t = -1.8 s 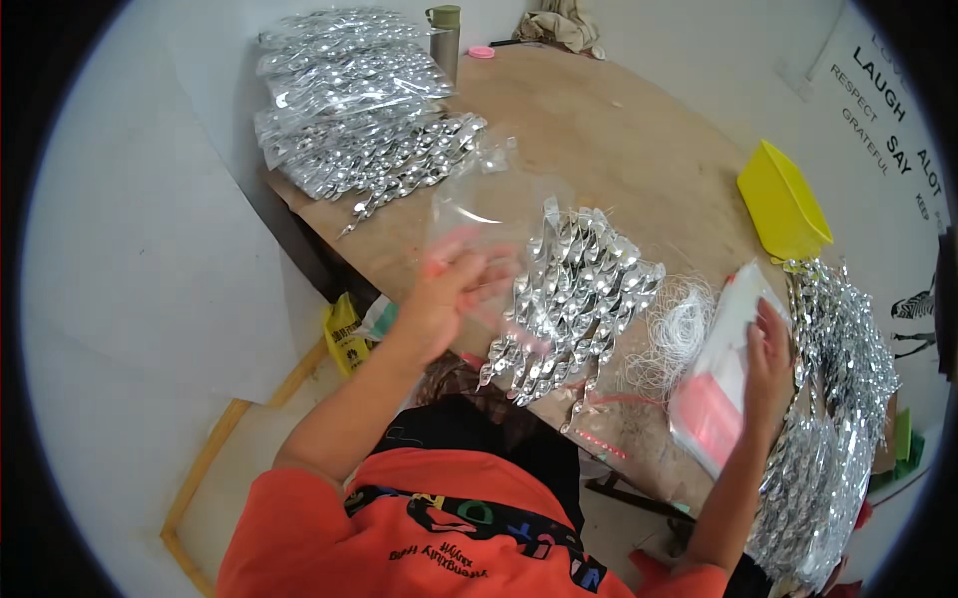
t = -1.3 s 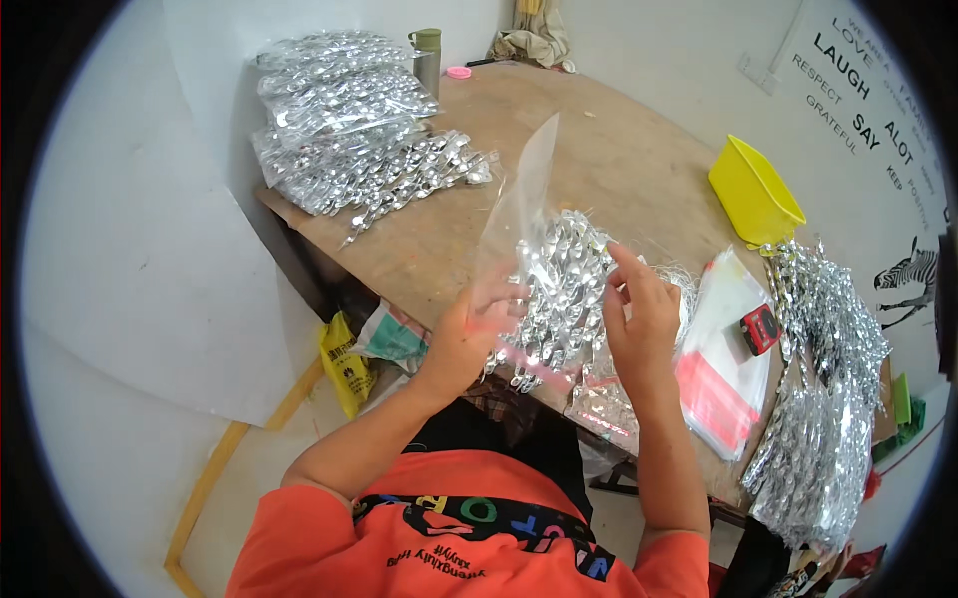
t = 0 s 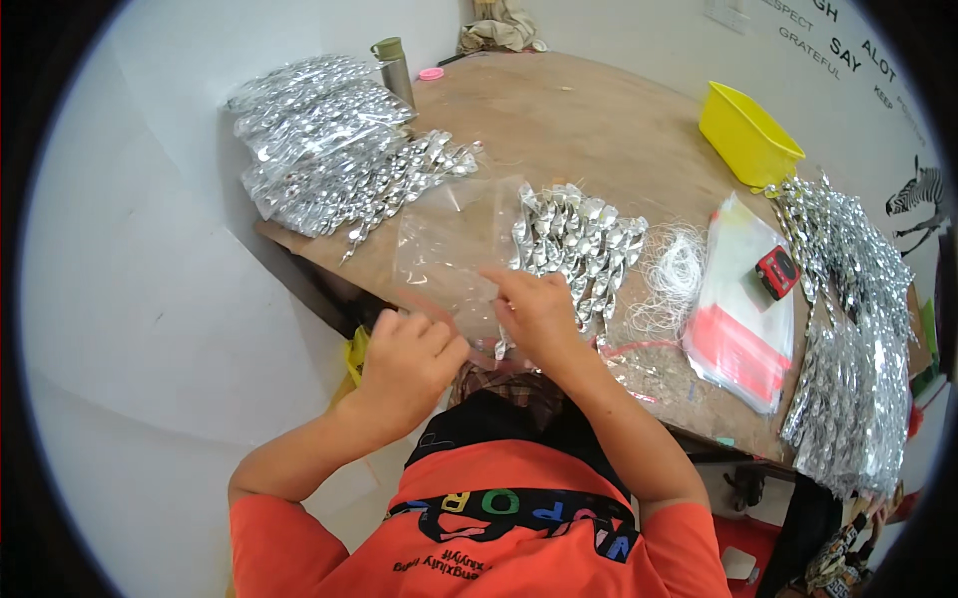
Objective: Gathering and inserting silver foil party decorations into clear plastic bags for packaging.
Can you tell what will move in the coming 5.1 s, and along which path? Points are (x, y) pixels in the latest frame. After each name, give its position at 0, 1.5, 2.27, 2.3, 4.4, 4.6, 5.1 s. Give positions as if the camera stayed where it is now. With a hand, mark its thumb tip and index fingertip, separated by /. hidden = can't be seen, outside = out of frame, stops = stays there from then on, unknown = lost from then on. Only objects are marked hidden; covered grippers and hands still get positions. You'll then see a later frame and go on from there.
clear plastic bag with pink strip: (457, 266) (454, 261) (483, 251) (480, 247) (512, 197) (518, 206) (518, 204)
bunch of silver foil spirals: (614, 269) (614, 269) (609, 284) (610, 284) (653, 273) (637, 286) (690, 267)
left hand: (449, 366)/(461, 343) (488, 327)/(498, 317) (472, 290)/(484, 262) (467, 280)/(479, 253) (484, 200)/(490, 194) (490, 204)/(495, 199) (495, 213)/(505, 203)
right hand: (500, 298)/(485, 272) (568, 278)/(605, 246) (581, 282)/(608, 243) (580, 283)/(607, 242) (653, 290)/(666, 233) (645, 304)/(654, 249) (684, 294)/(700, 246)

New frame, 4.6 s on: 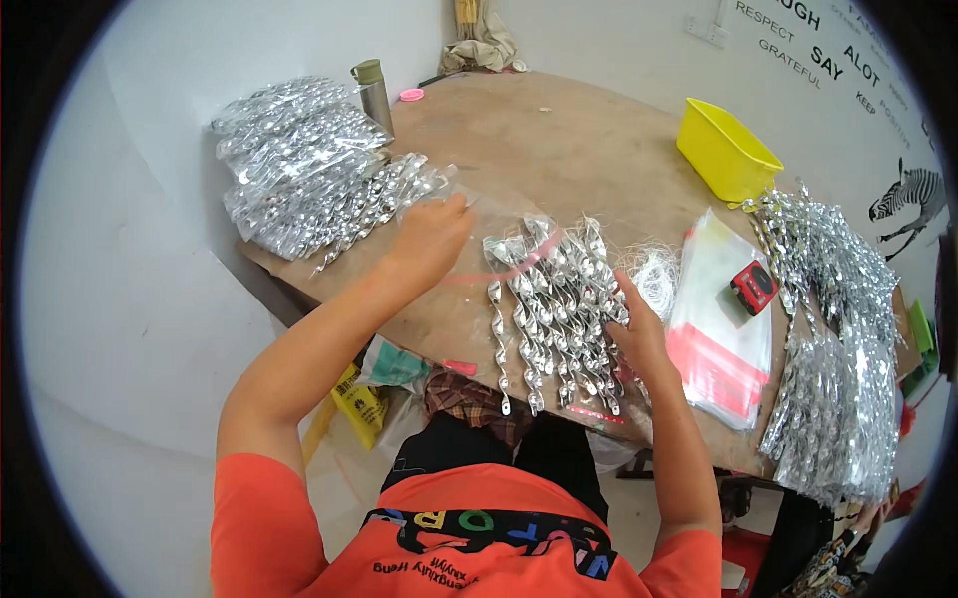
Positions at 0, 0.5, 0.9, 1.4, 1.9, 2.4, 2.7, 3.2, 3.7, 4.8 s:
clear plastic bag with pink strip: (482, 232) (482, 230) (480, 235) (489, 237) (499, 231) (480, 196) (492, 180) (536, 237) (540, 245) (510, 245)
bunch of silver foil spirals: (605, 306) (657, 287) (666, 286) (561, 279) (548, 284) (568, 309) (559, 304) (570, 292) (555, 296) (523, 269)
left hand: (455, 230)/(460, 225) (460, 239)/(469, 229) (483, 243)/(500, 229) (493, 228)/(510, 199) (501, 227)/(513, 206) (524, 261)/(546, 225) (544, 295)/(571, 254) (535, 289)/(559, 256) (524, 302)/(558, 267) (524, 279)/(544, 239)
right hand: (613, 325)/(622, 270) (650, 314)/(667, 265) (653, 333)/(677, 271) (592, 346)/(600, 288) (606, 357)/(583, 298) (563, 323)/(567, 268) (553, 314)/(551, 268) (576, 294)/(591, 264) (510, 476)/(509, 449) (560, 325)/(550, 305)

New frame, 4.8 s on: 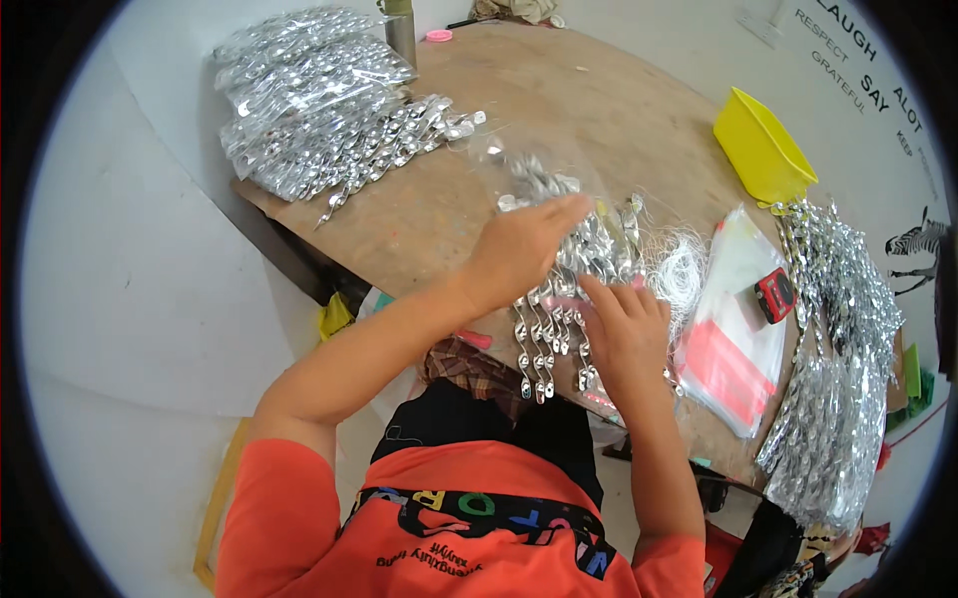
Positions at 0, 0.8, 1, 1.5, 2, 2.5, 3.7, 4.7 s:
clear plastic bag with pink strip: (554, 209) (586, 233) (571, 221) (558, 221) (556, 222) (552, 226) (583, 238) (571, 240)
bunch of silver foil spirals: (566, 239) (587, 247) (570, 224) (557, 229) (550, 233) (547, 230) hidden (540, 214)
left hand: (563, 249)/(593, 210) (561, 228)/(602, 192) (575, 267)/(623, 241) (534, 178)/(554, 139) (534, 179)/(553, 138) (530, 197)/(554, 156) (563, 216)/(601, 173) (591, 287)/(635, 257)
right hand: (596, 307)/(588, 284) (601, 368)/(600, 356) (586, 317)/(584, 308) (666, 367)/(673, 349) (655, 358)/(659, 335) (640, 349)/(648, 340) (663, 396)/(674, 346) (624, 361)/(630, 312)

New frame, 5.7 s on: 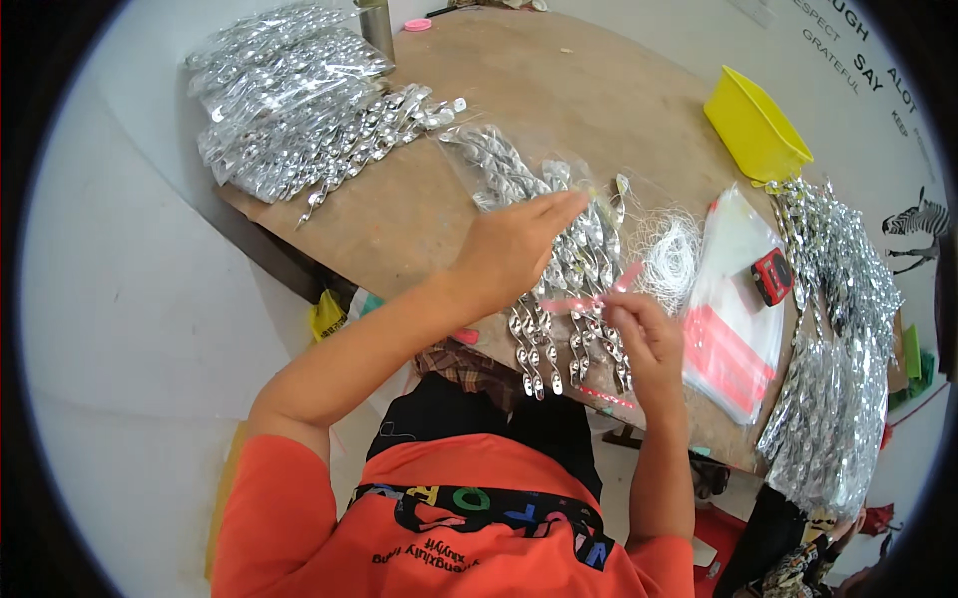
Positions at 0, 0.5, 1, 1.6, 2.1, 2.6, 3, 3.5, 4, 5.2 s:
clear plastic bag with pink strip: (542, 209) (539, 214) (523, 219) (520, 215) (512, 210) (516, 211) (521, 210) (525, 214) (536, 230) (534, 225)
bunch of silver foil spirals: (501, 179) (502, 169) (511, 207) (497, 176) (490, 174) (493, 176) (500, 174) (494, 175) (494, 184) (504, 211)
bunch of silver foil spirals: (606, 277) (606, 277) (606, 277) (616, 269) (615, 248) (627, 248) (625, 257) (669, 237) (734, 280) (590, 288)
left hand: (540, 237)/(581, 196) (517, 215)/(549, 180) (494, 196)/(518, 153) (503, 224)/(534, 176) (500, 229)/(533, 181) (501, 230)/(537, 185) (503, 230)/(538, 188) (509, 232)/(552, 191) (535, 243)/(582, 205) (582, 286)/(617, 246)
right hand: (611, 313)/(602, 300) (597, 333)/(596, 315) (622, 342)/(634, 323) (606, 258)/(621, 231) (632, 253)/(636, 227) (643, 255)/(647, 225) (624, 238)/(642, 204) (671, 235)/(683, 203) (717, 304)/(732, 249) (626, 314)/(626, 259)

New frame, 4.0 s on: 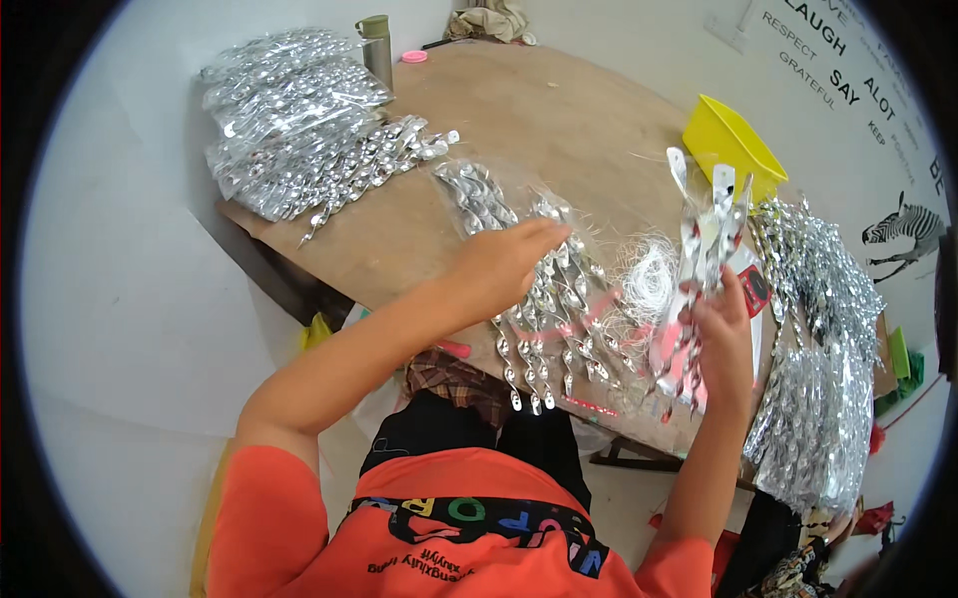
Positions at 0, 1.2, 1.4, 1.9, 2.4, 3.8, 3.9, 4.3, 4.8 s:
clear plastic bag with pink strip: (524, 251) (522, 248) (522, 245) (498, 242) (499, 220) (511, 242) (512, 241) (511, 233) (512, 241)
bunch of silver foil spirals: (486, 209) (495, 234) (493, 235) (468, 235) (473, 215) (481, 230) (482, 229) (468, 214) (473, 208)
bunch of silver foil spirals: (700, 284) (577, 298) (582, 293) (547, 264) (542, 241) (546, 244) (548, 244) (538, 229) (544, 255)
left hand: (524, 264)/(566, 228) (567, 302)/(598, 265) (567, 295)/(596, 256) (567, 300)/(591, 259) (563, 298)/(591, 258) (530, 305)/(570, 274) (531, 304)/(570, 274) (532, 267)/(565, 229) (524, 256)/(556, 221)
right hand: (692, 314)/(705, 265) (608, 329)/(607, 278) (618, 325)/(618, 273) (564, 293)/(560, 271) (564, 254)/(570, 212) (588, 332)/(597, 324) (587, 324)/(596, 315) (560, 348)/(556, 343) (601, 335)/(598, 324)

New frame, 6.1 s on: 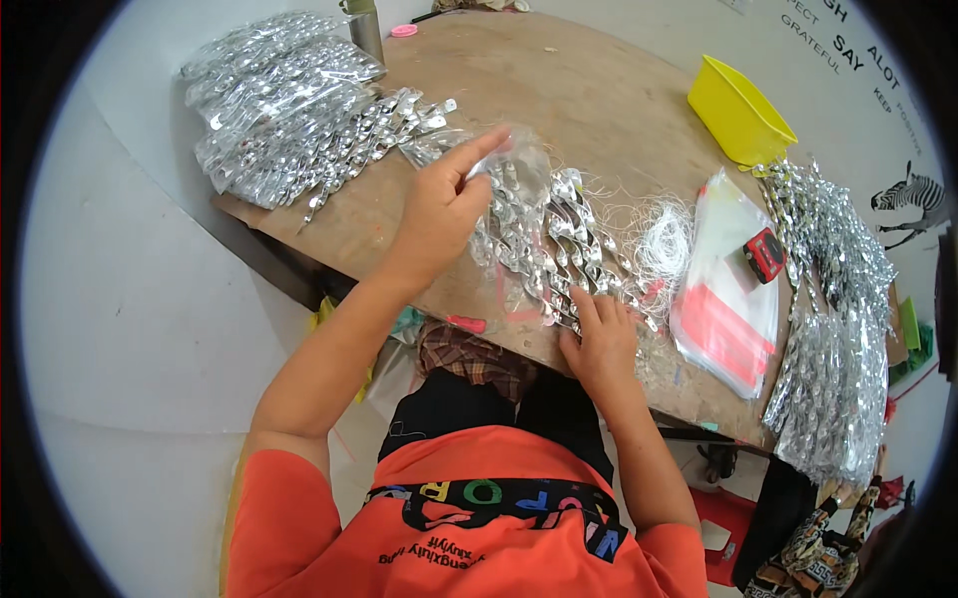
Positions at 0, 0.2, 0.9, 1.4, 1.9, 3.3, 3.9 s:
clear plastic bag with pink strip: (501, 212) (509, 201) (536, 206) (510, 211) (516, 209) (484, 217) (461, 207)
bunch of silver foil spirals: hidden hidden hidden (472, 185) (466, 172) (457, 208) (427, 199)
bunch of silver foil spirals: (521, 217) (531, 216) (570, 218) (539, 199) hidden hidden hidden
bunch of silver foil spirals: (576, 251) (585, 252) (541, 313) (614, 333) (593, 299) (504, 226) (464, 202)
left hand: (482, 179)/(500, 130) (496, 157)/(510, 111) (546, 174)/(562, 134) (510, 250)/(555, 223) (525, 218)/(562, 171) (524, 302)/(557, 257) (501, 272)/(536, 226)
right hand: (570, 330)/(575, 290) (582, 335)/(583, 286) (618, 391)/(611, 348) (664, 439)/(662, 398) (633, 406)/(637, 366) (531, 305)/(522, 294) (515, 291)/(514, 253)

